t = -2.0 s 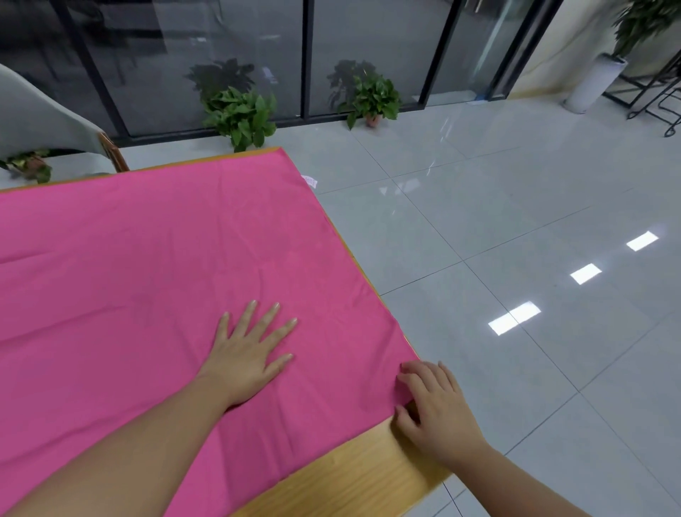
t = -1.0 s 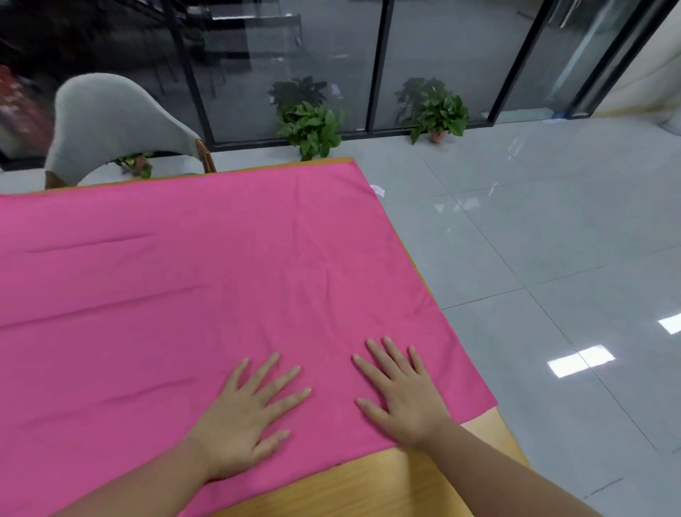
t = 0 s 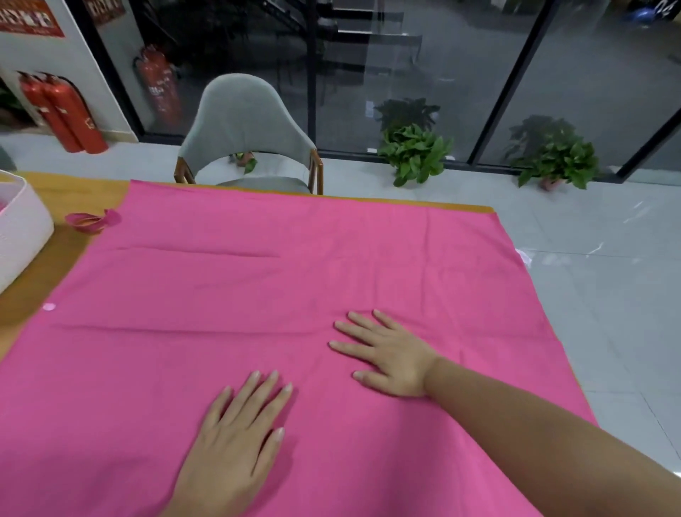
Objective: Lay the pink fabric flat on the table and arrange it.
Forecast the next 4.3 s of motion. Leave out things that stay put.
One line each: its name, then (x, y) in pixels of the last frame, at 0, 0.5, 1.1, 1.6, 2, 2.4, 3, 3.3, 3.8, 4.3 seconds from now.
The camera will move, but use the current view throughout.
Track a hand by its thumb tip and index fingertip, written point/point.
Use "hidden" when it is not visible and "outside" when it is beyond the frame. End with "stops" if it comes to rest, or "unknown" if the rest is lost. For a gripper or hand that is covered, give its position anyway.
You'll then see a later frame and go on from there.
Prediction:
pink fabric sheet with loop: (303, 333) (297, 329) (309, 336) (305, 348) (303, 348) (303, 332) (298, 330) (299, 332) (302, 328) (298, 360)
left hand: (277, 420)/(284, 389) (296, 354)/(301, 347) (327, 337)/(318, 303) (317, 341)/(308, 319) (245, 238)/(247, 220) (260, 215)/(257, 218) (252, 204)/(243, 210) (249, 202)/(243, 204) (284, 234)/(280, 226) outside
right hand: (353, 369)/(333, 336) (356, 275)/(350, 263) (354, 306)/(351, 270) (353, 326)/(350, 289) (355, 322)/(349, 292) (353, 227)/(348, 222) (327, 211)/(335, 218) (327, 205)/(337, 203) (327, 231)/(327, 222) (353, 492)/(353, 491)

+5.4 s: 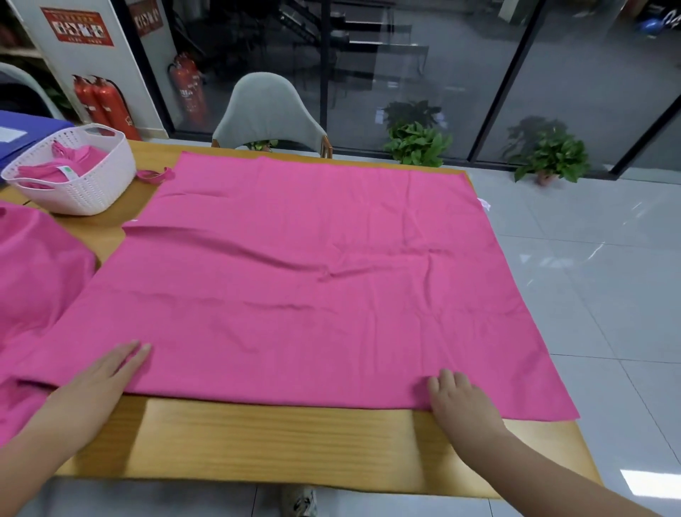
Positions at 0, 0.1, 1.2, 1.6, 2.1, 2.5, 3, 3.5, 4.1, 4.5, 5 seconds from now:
pink fabric sheet with loop: (314, 256) (312, 255) (322, 283) (324, 287) (327, 287) (326, 282) (322, 279) (313, 279) (304, 274) stops
left hand: (93, 406)/(138, 351) (83, 403)/(119, 354) (43, 448)/(80, 421) (191, 449)/(184, 439) (205, 416)/(208, 395) (210, 399)/(209, 400) (217, 408)/(207, 412) (224, 386)/(226, 366) (234, 362)/(227, 357) (229, 349)/(224, 352) (252, 334)/(250, 325)
right hand: (446, 411)/(434, 391) (448, 398)/(437, 393) (461, 436)/(448, 438) (380, 459)/(381, 432) (377, 433)/(377, 407) (379, 420)/(376, 408) (377, 410)/(375, 400) (362, 383)/(361, 367) (367, 358)/(365, 362) (354, 363)/(357, 345) (360, 344)/(358, 338)

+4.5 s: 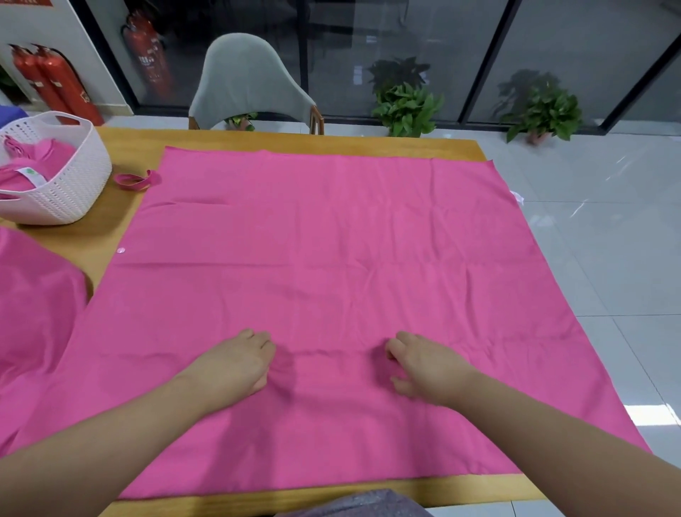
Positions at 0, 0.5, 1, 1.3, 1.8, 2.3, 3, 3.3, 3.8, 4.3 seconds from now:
pink fabric sheet with loop: (325, 277) (322, 276) (322, 273) (321, 272) (320, 272) (321, 271) (320, 254) (321, 254) (325, 255) (323, 238)
left hand: (256, 369)/(249, 371) (276, 347)/(271, 337) (269, 354)/(270, 332) (243, 356)/(258, 336) (278, 317)/(275, 313) (289, 285)/(293, 268) (286, 239)/(288, 239) (285, 240)/(289, 239) (300, 188)/(295, 168) (292, 160)/(287, 147)
right hand: (390, 370)/(389, 349) (392, 348)/(388, 340) (402, 354)/(406, 350) (388, 324)/(381, 327) (389, 323)/(387, 323) (372, 289)/(367, 267) (385, 273)/(380, 257) (362, 240)/(367, 244) (346, 194)/(348, 175) (350, 171)/(349, 157)

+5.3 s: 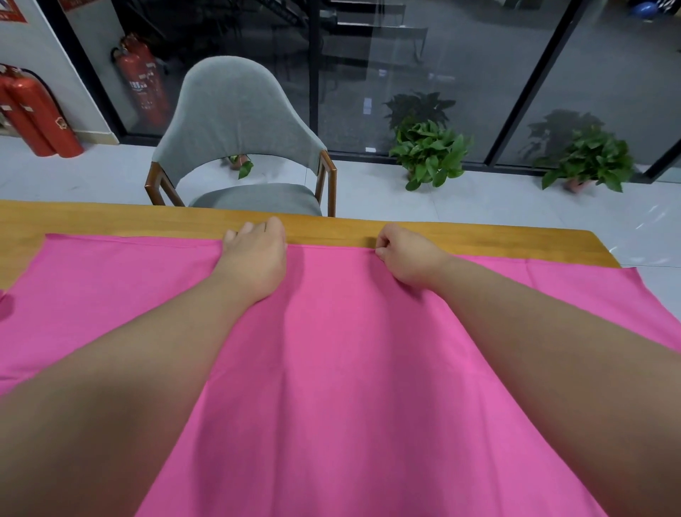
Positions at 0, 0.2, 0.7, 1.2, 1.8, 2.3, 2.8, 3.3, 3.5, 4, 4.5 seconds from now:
pink fabric sheet with loop: (335, 421) (335, 419) (334, 417) (333, 414) (335, 411) (330, 405) (333, 402) (327, 401) (325, 402) (308, 397) (284, 385)
left hand: (275, 235)/(277, 239) (283, 235)/(276, 239) (270, 243)/(253, 251) (258, 248)/(223, 249) (223, 240)/(185, 238) (175, 220)/(152, 231) (137, 220)/(125, 226) (92, 253)/(99, 240) (95, 255)/(102, 225) (99, 255)/(94, 221) (50, 233)/(39, 213)
right hand: (380, 247)/(378, 253) (377, 249)/(380, 256) (375, 247)/(392, 255) (381, 239)/(393, 252) (381, 238)/(391, 252) (381, 240)/(392, 253) (381, 240)/(392, 253) (381, 242)/(391, 253) (383, 240)/(394, 253) (303, 257)/(291, 244) (120, 267)/(134, 229)

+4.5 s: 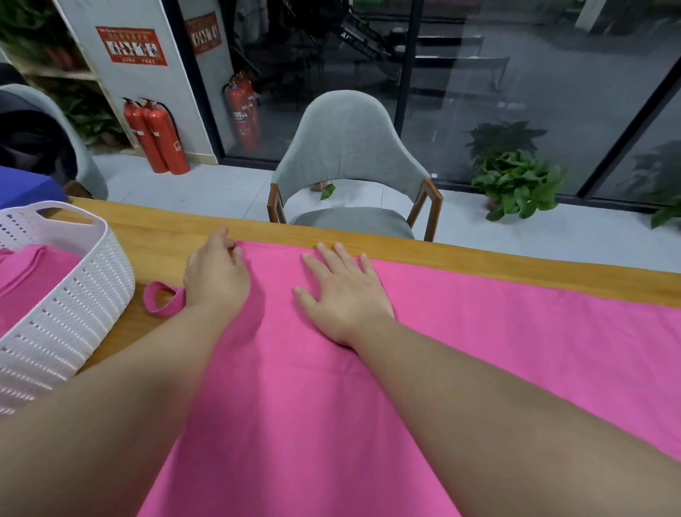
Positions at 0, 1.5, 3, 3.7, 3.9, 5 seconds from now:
pink fabric sheet with loop: (447, 426) (470, 444) (488, 474) (523, 466) (524, 468) (511, 463)
left hand: (236, 246)/(225, 227) (262, 225)/(246, 244) (606, 345)/(571, 292) (636, 367)/(585, 302) (633, 367)/(584, 304) (592, 275)/(570, 277)
right hand: (297, 284)/(303, 247) (296, 327)/(299, 306) (640, 367)/(624, 330) (654, 307)/(661, 306) (664, 292)/(659, 304) (665, 282)/(657, 290)

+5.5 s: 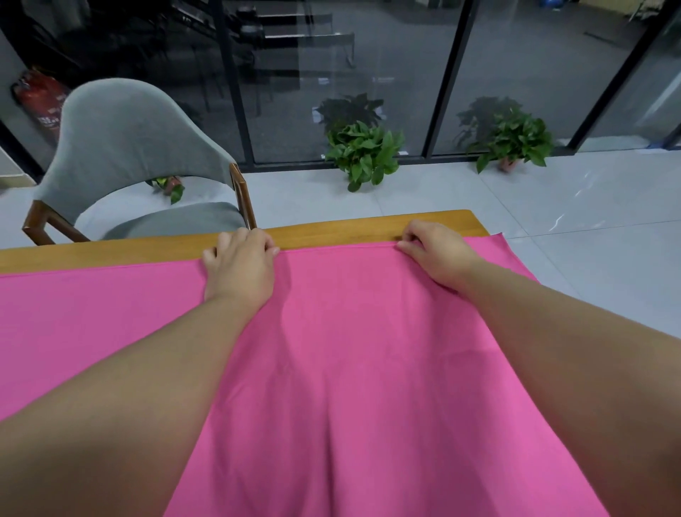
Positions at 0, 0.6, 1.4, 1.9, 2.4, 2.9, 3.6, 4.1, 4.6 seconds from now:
pink fabric sheet with loop: (223, 437) (228, 437) (263, 423) (285, 426) (299, 429) (291, 431) (283, 498) (314, 515) outside
left hand: (272, 240)/(273, 247) (278, 248)/(295, 234) (412, 270)/(412, 242) (412, 272)/(413, 242) (410, 273)/(410, 242) (410, 274)/(409, 243) (582, 414)/(570, 357) (578, 447)/(558, 378) outside
right hand: (394, 242)/(406, 247) (393, 231)/(406, 241) (502, 237)/(520, 238) (528, 299)/(576, 324) (555, 313)/(575, 300) (425, 387)/(451, 320) outside outside unknown

